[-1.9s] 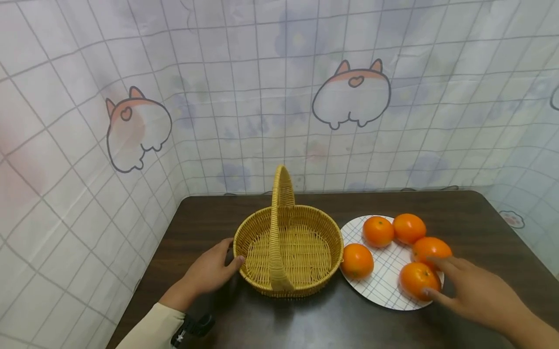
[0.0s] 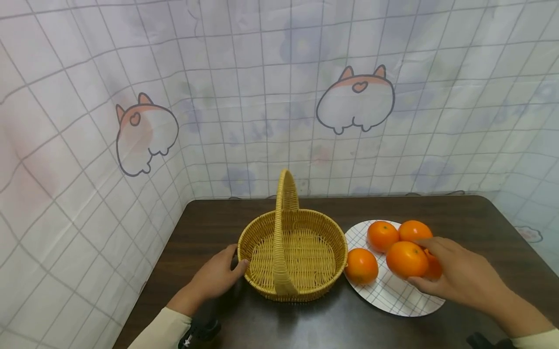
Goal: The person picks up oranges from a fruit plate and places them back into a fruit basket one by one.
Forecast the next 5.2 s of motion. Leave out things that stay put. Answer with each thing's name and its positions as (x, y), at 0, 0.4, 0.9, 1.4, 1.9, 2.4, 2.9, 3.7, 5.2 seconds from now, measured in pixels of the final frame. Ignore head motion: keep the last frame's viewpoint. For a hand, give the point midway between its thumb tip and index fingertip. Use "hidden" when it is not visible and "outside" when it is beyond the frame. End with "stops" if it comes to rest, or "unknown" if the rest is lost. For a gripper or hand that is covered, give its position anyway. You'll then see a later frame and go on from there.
orange: (407, 260) (394, 252) (376, 245) (365, 240) (353, 239) (344, 241) (335, 242) (319, 252) (302, 236)
right hand: (405, 260) (391, 251) (375, 243) (364, 238) (353, 236) (343, 237) (335, 239) (329, 243) (358, 252)

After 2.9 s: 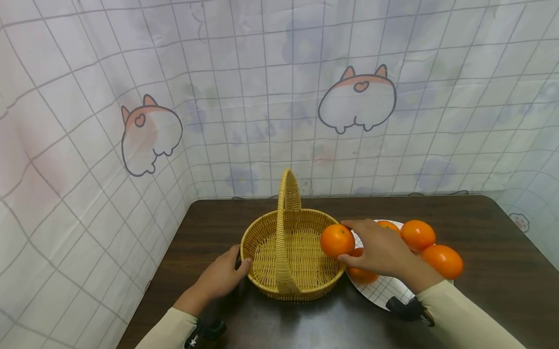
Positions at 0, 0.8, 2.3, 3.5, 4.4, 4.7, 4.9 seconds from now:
orange: (337, 241) (321, 251) (305, 235) stops
orange: (362, 268) (362, 268) (362, 268) (363, 264) (369, 252) (369, 246) (368, 242)
right hand: (337, 238) (331, 242) (360, 252) (361, 259) (368, 248) (368, 243) (367, 239)

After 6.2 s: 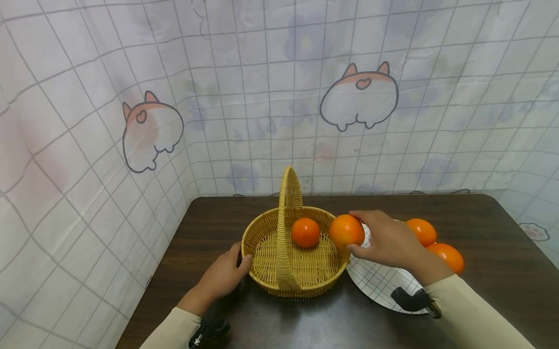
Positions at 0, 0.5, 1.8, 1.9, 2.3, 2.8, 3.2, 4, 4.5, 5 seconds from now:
orange: (347, 233) (337, 237) (263, 245) stops
right hand: (346, 229) (337, 232) (360, 239) (365, 239) (378, 241) (397, 242) (409, 242) (431, 246) (434, 251) (431, 256)

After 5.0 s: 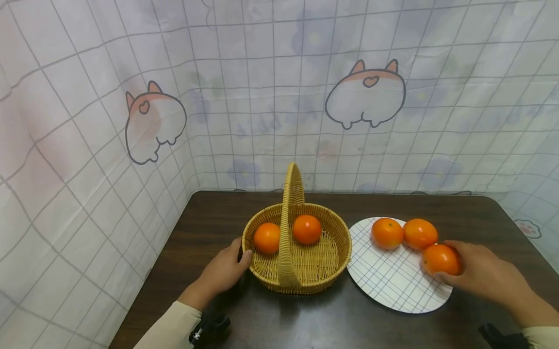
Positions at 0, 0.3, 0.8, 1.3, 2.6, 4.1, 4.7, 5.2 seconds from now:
orange: (441, 261) (439, 258) (427, 249) (408, 240) (369, 231) (338, 233) (280, 262) (280, 262)
right hand: (432, 257) (429, 253) (417, 245) (399, 237) (363, 227) (335, 228) (339, 231) (350, 233)

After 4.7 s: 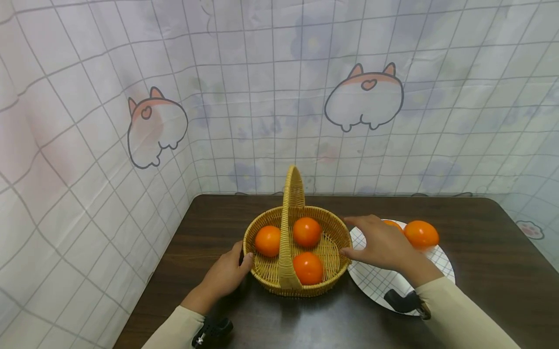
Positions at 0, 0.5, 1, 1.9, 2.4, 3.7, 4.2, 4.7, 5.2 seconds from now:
orange: (421, 235) (421, 235) (421, 235) (421, 235) (421, 235) (420, 234) (422, 234) (418, 228) (410, 224)
right hand: (340, 233) (350, 234) (365, 235) (392, 234) (401, 232) (413, 231) (415, 232) (413, 227) (403, 224)

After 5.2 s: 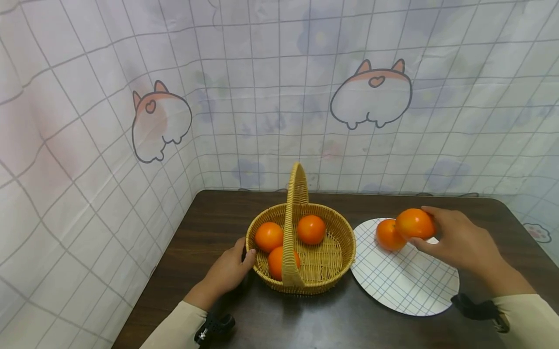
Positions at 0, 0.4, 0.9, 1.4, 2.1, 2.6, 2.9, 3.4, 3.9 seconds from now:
orange: (415, 225) (399, 224) (381, 225) (364, 226) (346, 231) (328, 249) (310, 265) stops
right hand: (408, 224) (395, 222) (377, 223) (361, 224) (344, 228) (339, 232) (345, 233) (360, 235) (374, 236)

